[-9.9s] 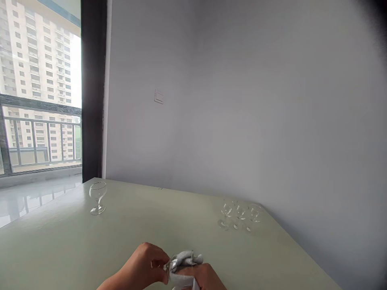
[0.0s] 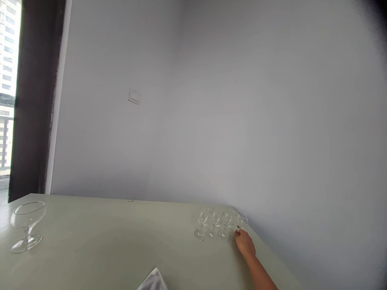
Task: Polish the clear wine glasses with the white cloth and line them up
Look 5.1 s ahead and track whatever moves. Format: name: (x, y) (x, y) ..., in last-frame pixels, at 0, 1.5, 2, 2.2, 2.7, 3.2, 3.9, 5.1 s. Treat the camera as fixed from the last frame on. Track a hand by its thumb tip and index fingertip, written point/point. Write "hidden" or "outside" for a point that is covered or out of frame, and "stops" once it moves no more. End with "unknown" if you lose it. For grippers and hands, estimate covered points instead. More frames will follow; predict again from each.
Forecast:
clear wine glass: (28, 224) hidden (102, 225) (124, 235) (126, 257) (122, 265) (127, 271) (142, 263)
white cloth: (154, 282) (154, 282) (145, 275) (140, 272) (127, 261) (130, 274) (130, 281) (147, 280)

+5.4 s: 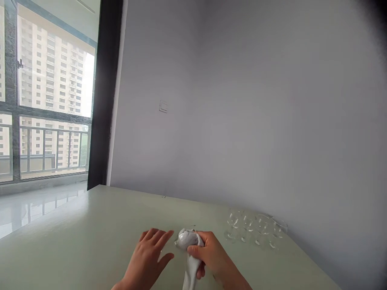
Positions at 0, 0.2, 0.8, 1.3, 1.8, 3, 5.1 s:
clear wine glass: (183, 239) (179, 240) (183, 239) (177, 245) (181, 239) (169, 235) (181, 241)
white cloth: (192, 256) (187, 257) (189, 256) (187, 258) (188, 255) (206, 225) (175, 244)
left hand: (172, 253)/(175, 236) (167, 244)/(172, 240) (168, 246)/(176, 239) (171, 252)/(172, 245) (170, 248)/(175, 235) (166, 234)/(175, 244) (184, 263)/(181, 267)
right hand: (189, 250)/(186, 251) (186, 239)/(185, 242) (187, 239)/(186, 244) (183, 259)/(177, 252) (186, 251)/(183, 249) (211, 225)/(202, 217) (180, 247)/(178, 242)

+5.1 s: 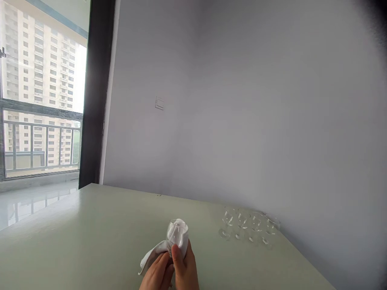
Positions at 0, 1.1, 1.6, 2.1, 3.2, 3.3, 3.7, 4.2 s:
clear wine glass: (175, 240) (165, 237) (162, 246) (155, 241) (152, 231) (152, 231) (146, 231) (151, 248)
white cloth: (169, 243) (170, 255) (167, 272) (175, 253) (160, 258) (162, 266) (163, 274) (168, 259)
left hand: (178, 263)/(175, 267) (168, 244)/(169, 239) (169, 254)/(172, 240) (168, 247)/(166, 246) (157, 233)/(156, 238) (158, 234)/(158, 238) (156, 235)/(152, 227) (166, 247)/(161, 245)
right hand: (174, 246)/(172, 241) (169, 247)/(162, 263) (167, 251)/(165, 261) (185, 230)/(182, 245) (161, 271)/(158, 257) (162, 267)/(160, 263) (169, 249)/(161, 264) (163, 252)/(159, 256)

